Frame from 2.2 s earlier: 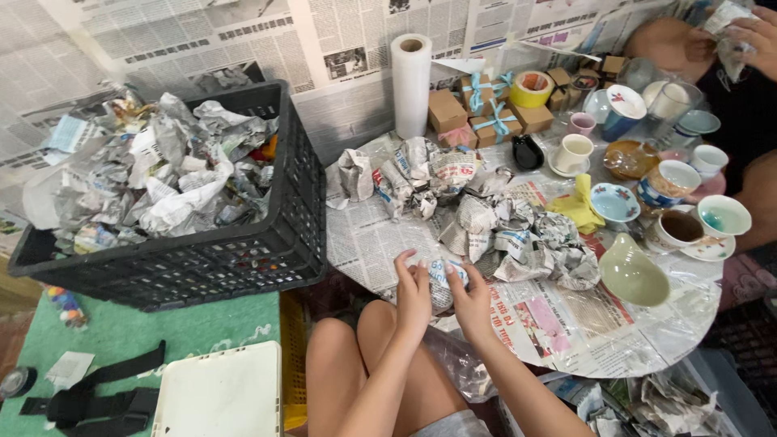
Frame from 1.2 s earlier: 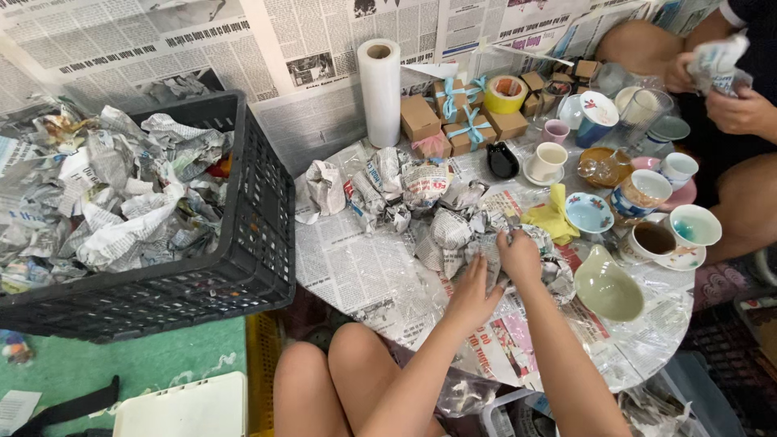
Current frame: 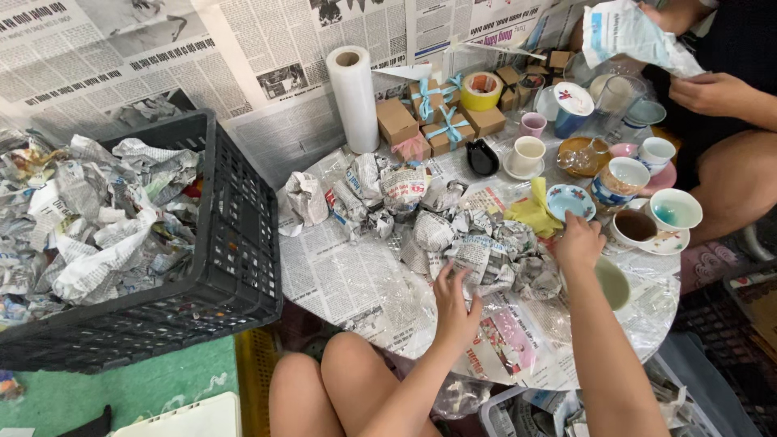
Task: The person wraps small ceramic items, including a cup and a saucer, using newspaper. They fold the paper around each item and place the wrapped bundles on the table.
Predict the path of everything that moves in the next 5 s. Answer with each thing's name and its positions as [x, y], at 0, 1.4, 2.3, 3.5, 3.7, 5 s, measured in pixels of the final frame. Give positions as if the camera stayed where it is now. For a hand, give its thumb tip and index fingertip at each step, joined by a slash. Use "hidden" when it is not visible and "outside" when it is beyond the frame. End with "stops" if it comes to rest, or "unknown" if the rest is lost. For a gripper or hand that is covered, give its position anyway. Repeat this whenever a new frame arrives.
small light blue floral bowl: [571, 203] [361, 289] [293, 303] [324, 292] [324, 292] [336, 288]
crumpled whitish newspaper piece: [103, 261] [103, 261] [107, 256] [308, 342] [336, 319] [340, 285]
left hand: [477, 297]/[468, 273] [340, 295]/[345, 287] [98, 298]/[61, 276] [297, 362]/[263, 328] [328, 326]/[309, 311] [330, 304]/[318, 281]
right hand: [567, 233]/[567, 213] [374, 315]/[378, 306] [276, 283]/[276, 260] [321, 312]/[303, 310] [349, 321]/[335, 309] [352, 294]/[357, 278]

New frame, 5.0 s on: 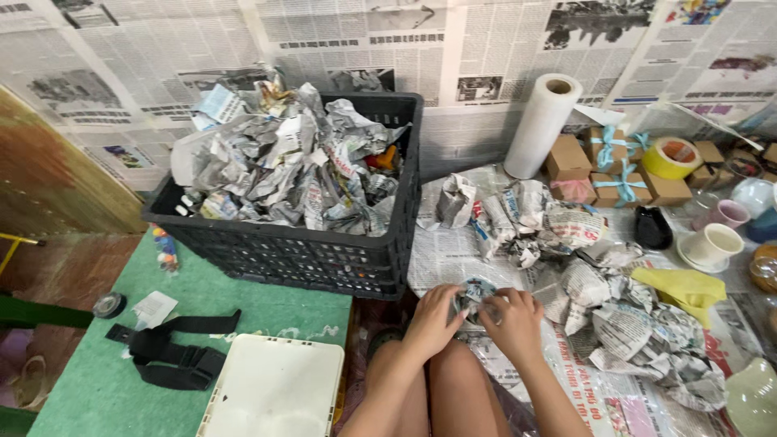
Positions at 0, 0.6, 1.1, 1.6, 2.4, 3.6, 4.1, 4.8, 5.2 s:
small light blue floral bowl: [475, 300] [448, 296] [448, 296] [474, 298] stops
crumpled whitish newspaper piece: [474, 297] [466, 293] [459, 290] [481, 292] [467, 323] [476, 298] [477, 296] [475, 296] [480, 301]
left hand: [465, 312]/[461, 287] [318, 210]/[315, 204] [314, 208]/[315, 199] [433, 312]/[423, 292] [454, 314]/[458, 301] [470, 313]/[472, 290] [472, 313]/[464, 288] [461, 315]/[459, 292] [475, 319]/[471, 287]
right hand: [481, 311]/[489, 298] [368, 217]/[364, 198] [452, 243]/[480, 220] [486, 300]/[503, 277] [479, 346]/[482, 322] [486, 306]/[483, 290] [480, 314]/[484, 301] [486, 314]/[489, 295] [481, 314]/[488, 293]

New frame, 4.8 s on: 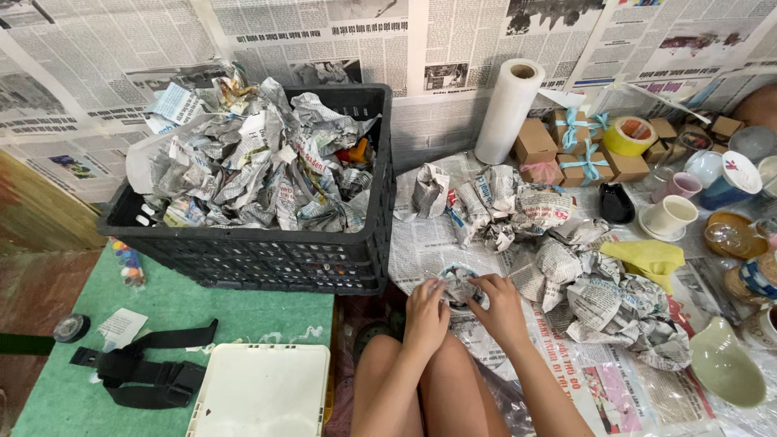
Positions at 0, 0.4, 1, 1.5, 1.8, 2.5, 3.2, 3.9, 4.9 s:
left hand: [445, 305]/[442, 282] [459, 308]/[454, 277] [443, 297]/[443, 281] [449, 304]/[447, 288] [458, 308]/[456, 287] [461, 309]/[460, 296] [458, 306]/[450, 273] [455, 308]/[450, 277] [445, 309]/[434, 283]
right hand: [469, 302]/[472, 283] [464, 302]/[470, 281] [453, 296]/[456, 277] [466, 304]/[467, 287] [465, 300]/[460, 289] [473, 301]/[473, 287] [464, 302]/[474, 279] [469, 303]/[468, 285] [468, 306]/[472, 291]

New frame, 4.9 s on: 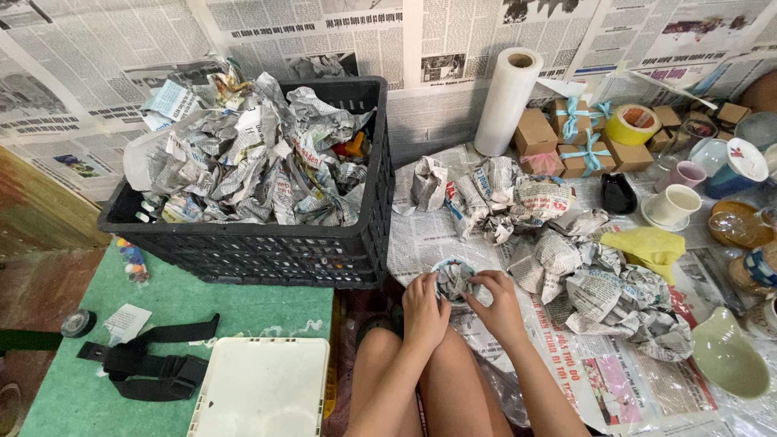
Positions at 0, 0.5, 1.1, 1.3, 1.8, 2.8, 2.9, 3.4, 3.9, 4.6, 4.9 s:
left hand: [444, 299]/[433, 273] [434, 297]/[423, 268] [454, 300]/[438, 268] [452, 284]/[439, 269] [445, 286]/[439, 271] [447, 289]/[438, 282] [448, 289]/[439, 269] [448, 293]/[447, 280] [445, 291]/[443, 275] [447, 285]/[432, 265] [443, 286]/[436, 282]

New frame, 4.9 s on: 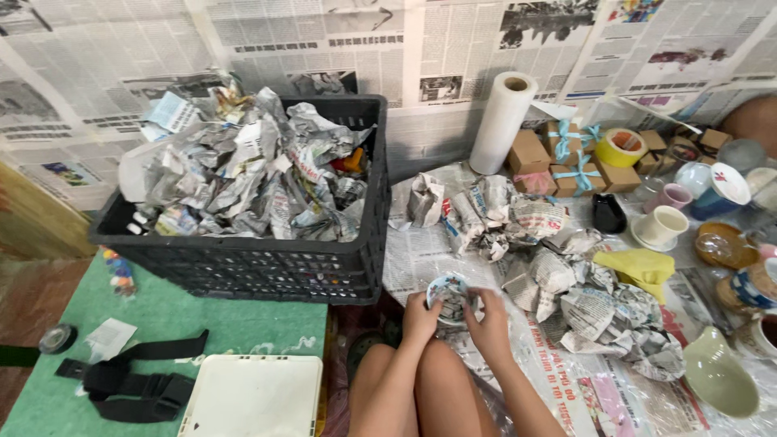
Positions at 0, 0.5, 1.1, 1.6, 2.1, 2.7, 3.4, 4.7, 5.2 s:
crumpled whitish newspaper piece: [450, 301] [454, 305] [443, 298] [463, 298] [464, 294] hidden hidden hidden hidden
large crumpled newspaper sheet: hidden hidden hidden hidden [312, 205] [301, 196] [303, 198] [298, 159] [265, 169]
left hand: [441, 300]/[433, 295] [442, 301]/[440, 287] [442, 297]/[435, 291] [446, 302]/[440, 288] [426, 306]/[425, 288] [299, 215]/[287, 205] [285, 218]/[266, 216] [249, 177]/[241, 170] [168, 195]/[165, 194]
right hand: [464, 305]/[471, 287] [462, 303]/[466, 291] [449, 309]/[456, 290] [480, 302]/[478, 301] [496, 282]/[509, 268] [333, 233]/[309, 218] [328, 212]/[338, 174] [340, 130]/[340, 117] [327, 160]/[322, 157]

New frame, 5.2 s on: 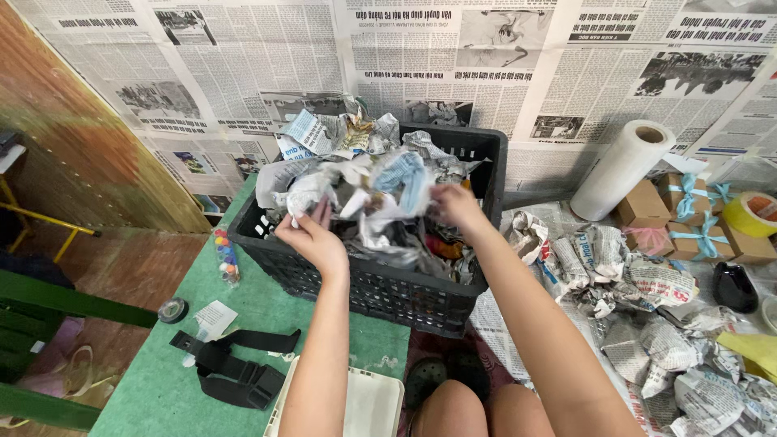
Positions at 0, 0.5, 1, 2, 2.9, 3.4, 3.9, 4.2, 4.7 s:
large crumpled newspaper sheet: [382, 198] [358, 186] [410, 214] [433, 180] [402, 212] [412, 201] [437, 191] [404, 207] [420, 173]
left hand: [300, 214]/[296, 211] [319, 205]/[312, 202] [399, 240]/[384, 218] [357, 202]/[349, 190] [388, 235]/[369, 224] [404, 242]/[408, 228] [382, 221]/[365, 204] [396, 231]/[370, 198] [340, 201]/[323, 198]
right hand: [437, 193]/[430, 189] [417, 205]/[434, 186] [438, 248]/[439, 236] [453, 175]/[452, 166] [407, 225]/[413, 183] [423, 205]/[433, 184] [472, 173]/[477, 163] [417, 232]/[431, 193] [455, 174]/[460, 164]

